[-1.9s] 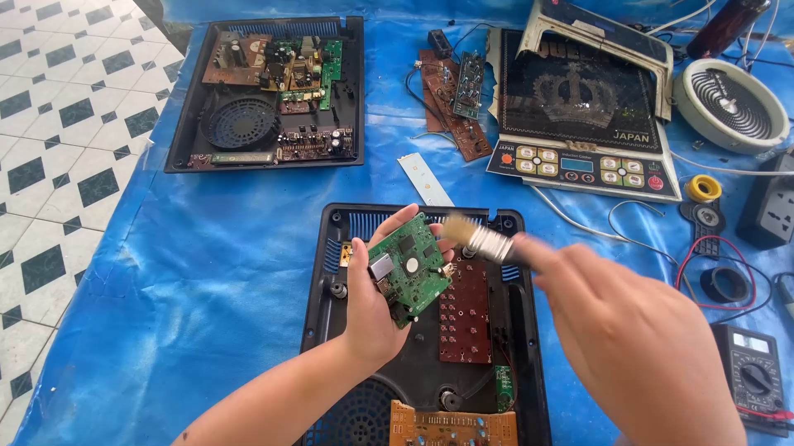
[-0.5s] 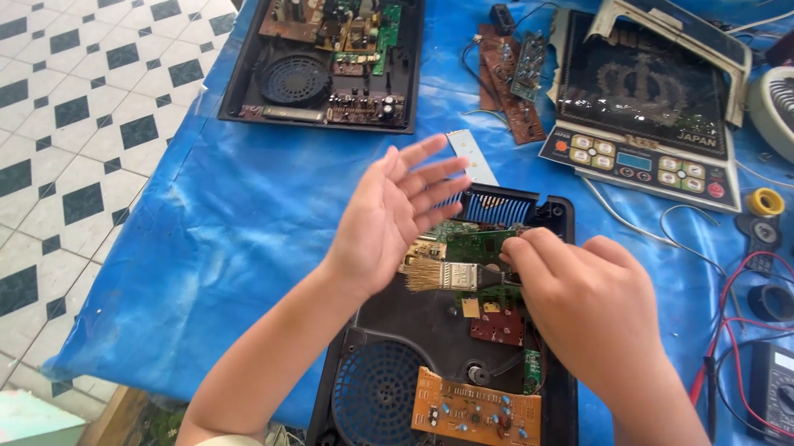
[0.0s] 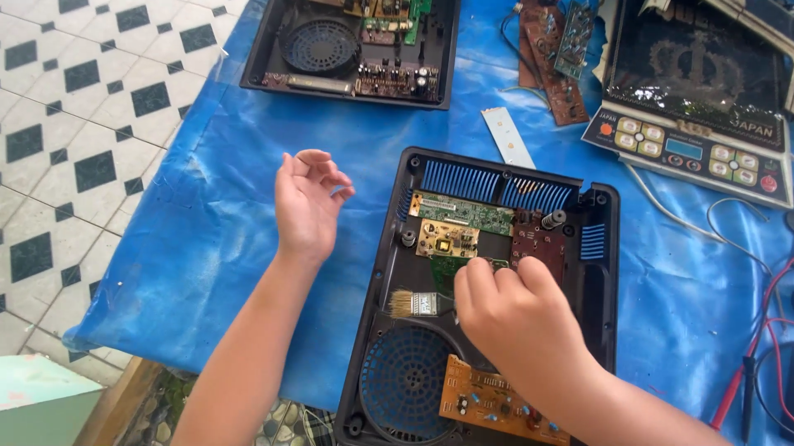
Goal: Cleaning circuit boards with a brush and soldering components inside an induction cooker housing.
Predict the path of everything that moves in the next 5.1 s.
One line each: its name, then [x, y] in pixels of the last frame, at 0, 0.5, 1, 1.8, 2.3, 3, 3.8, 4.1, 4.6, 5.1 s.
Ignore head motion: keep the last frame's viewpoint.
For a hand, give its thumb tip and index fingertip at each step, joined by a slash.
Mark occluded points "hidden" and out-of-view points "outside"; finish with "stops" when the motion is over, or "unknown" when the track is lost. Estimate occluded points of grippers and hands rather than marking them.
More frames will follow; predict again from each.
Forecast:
small paintbrush with black handle: [437, 304] [426, 299] [429, 291] [442, 359] [468, 349] [459, 364] [443, 356] [450, 350] [449, 353] [437, 377]
square green circuit board: [457, 278] [438, 302] [432, 297] [436, 296] [436, 315] [450, 316] [451, 323] [434, 313] [437, 316] [440, 317]
left hand: [288, 158]/[325, 160] [276, 149]/[304, 178] [287, 151]/[314, 176] [287, 154]/[316, 177] [287, 155]/[315, 177] [288, 155]/[317, 176] [287, 155]/[316, 176] stops
right hand: [495, 273]/[490, 314] [470, 300]/[464, 283] [466, 293]/[453, 280] [468, 352]/[455, 325] [500, 333]/[461, 309] [489, 352]/[476, 344] [477, 360]/[464, 358] [467, 341]/[443, 316] [473, 349]/[444, 321] [458, 374]/[447, 337]

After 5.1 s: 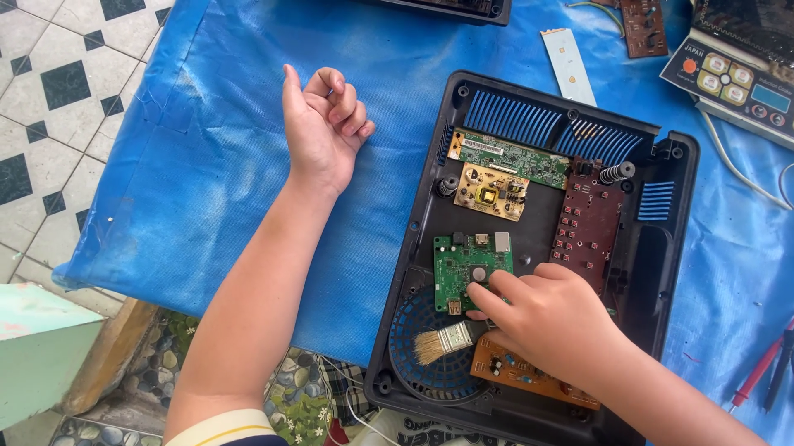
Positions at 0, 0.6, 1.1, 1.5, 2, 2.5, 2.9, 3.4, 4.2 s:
small paintbrush with black handle: [466, 333] [455, 322] [443, 320] [442, 312] [481, 313] [489, 300] [487, 296] [479, 301] [757, 409]
square green circuit board: [474, 273] [478, 259] [475, 251] [470, 245] [468, 246] [465, 244] [462, 243] [460, 242] [485, 253]
left hand: [289, 65]/[336, 93] [326, 62]/[369, 98] [432, 119]/[439, 138] [418, 116]/[438, 136] [424, 111]/[438, 137] [423, 113]/[438, 136] [424, 114]/[437, 136] [425, 114]/[438, 136] [511, 251]/[479, 247]
right hand: [488, 331]/[482, 294] [469, 303]/[468, 272] [463, 277]/[478, 280] [466, 286]/[454, 261] [517, 296]/[481, 272] [510, 301]/[497, 251] [507, 298]/[493, 251] [503, 306]/[485, 261] [730, 381]/[732, 384]

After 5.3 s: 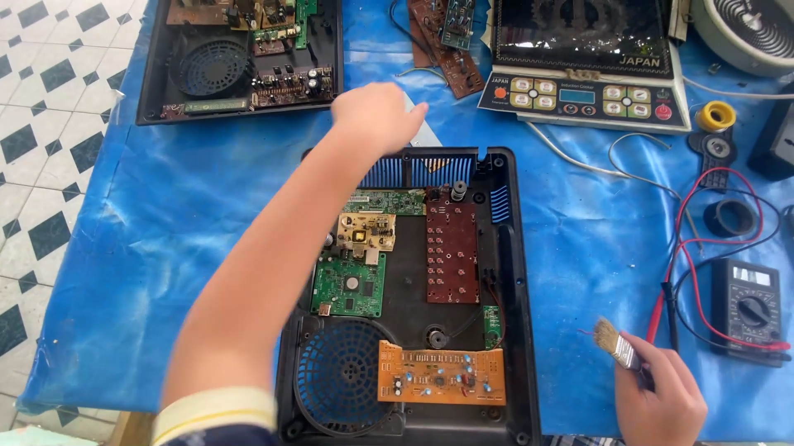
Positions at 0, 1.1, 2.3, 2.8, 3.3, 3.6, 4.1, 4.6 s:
small paintbrush with black handle: [630, 358] [656, 344] [442, 246] [461, 215] [449, 181] [438, 201] [457, 200] [468, 139]
long narrow green circuit board with white back: [422, 130] [367, 114] [398, 152] [394, 152] [393, 156] [383, 151] [391, 153] [426, 175]
left hand: [425, 103]/[389, 134] [351, 86]/[387, 87] [372, 142]/[397, 106] [365, 139]/[396, 122] [366, 141]/[388, 107] [355, 138]/[369, 100] [364, 146]/[379, 97] [412, 169]/[439, 120]
right hand: [628, 356]/[624, 336] [632, 346]/[681, 328] [504, 284]/[468, 255] [525, 260]/[490, 221] [502, 227]/[474, 190] [493, 245]/[466, 209] [506, 243]/[475, 204] [513, 199]/[489, 157]

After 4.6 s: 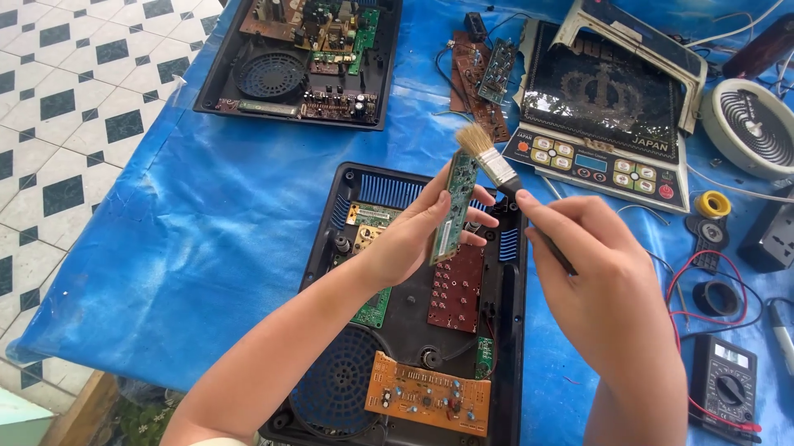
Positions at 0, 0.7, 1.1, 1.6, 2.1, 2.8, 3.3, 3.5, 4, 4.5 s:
small paintbrush with black handle: [506, 178] [480, 267] [474, 193] [492, 204] [479, 246] [480, 251] [486, 213] [483, 251] [488, 203] [489, 211]
long narrow green circuit board with white back: [455, 204] [428, 177] [446, 195] [434, 184] [424, 179] [429, 183] [438, 189] [430, 185] [443, 195] [436, 191]
left hand: [450, 195]/[478, 159] [414, 164]/[428, 126] [429, 179]/[450, 146] [417, 169]/[437, 136] [407, 166]/[426, 131] [413, 166]/[430, 129] [423, 175]/[440, 137] [416, 170]/[429, 134] [429, 177]/[448, 140] [421, 173]/[440, 138]
right hand: [536, 236]/[522, 196] [520, 294]/[488, 274] [504, 243]/[485, 204] [530, 252]/[509, 212] [514, 282]/[487, 253] [521, 286]/[491, 257] [520, 259]/[500, 222] [521, 294]/[497, 258] [519, 259]/[499, 211] [522, 270]/[506, 219]

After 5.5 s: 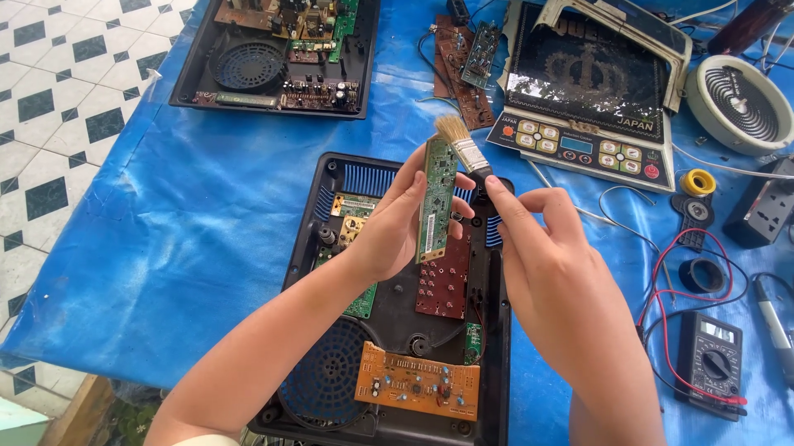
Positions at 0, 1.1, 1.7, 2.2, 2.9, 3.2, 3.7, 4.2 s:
small paintbrush with black handle: [478, 167] [474, 176] [465, 247] [479, 169] [457, 222] [461, 185] [464, 234] [455, 237]
long narrow green circuit board with white back: [437, 198] [429, 191] [415, 177] [426, 188] [418, 178] [433, 190] [420, 176] [410, 168]
left hand: [423, 174]/[448, 142] [417, 168]/[433, 126] [399, 156]/[410, 121] [419, 164]/[429, 124] [404, 159]/[411, 117] [422, 172]/[430, 130] [405, 160]/[411, 118] [394, 154]/[396, 113]
right hand: [502, 239]/[491, 181] [505, 239]/[491, 187] [528, 295]/[474, 256] [509, 236]/[494, 181] [525, 281]/[471, 231] [518, 257]/[476, 197] [547, 291]/[480, 246] [522, 285]/[466, 245]

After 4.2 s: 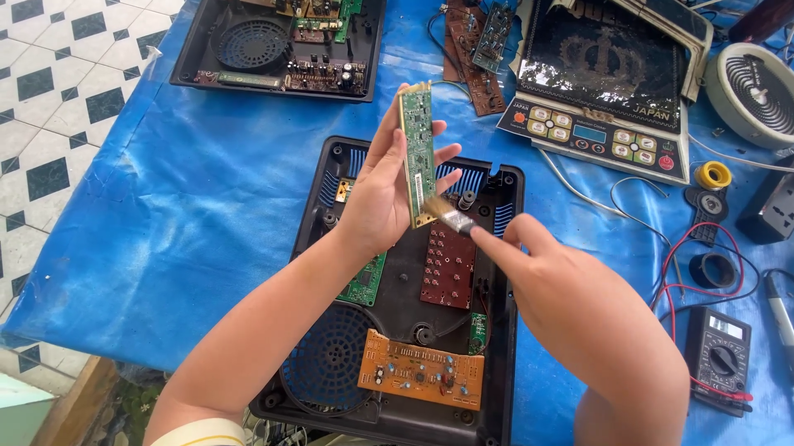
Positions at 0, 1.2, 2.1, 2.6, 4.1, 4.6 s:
small paintbrush with black handle: [464, 225] [454, 204] [450, 252] [454, 214] [440, 253] [441, 250]
long narrow green circuit board with white back: [419, 154] [418, 197] [402, 182] [401, 182] [389, 191] [389, 191]
left hand: [402, 138]/[406, 95] [393, 135]/[444, 127] [366, 126]/[425, 115] [350, 128]/[407, 118] [348, 120]/[423, 136] [352, 120]/[415, 143]
right hand: [533, 277]/[475, 234] [513, 260]/[472, 213] [514, 289]/[463, 257] [517, 266]/[471, 222] [520, 306]/[455, 259] [523, 304]/[458, 257]

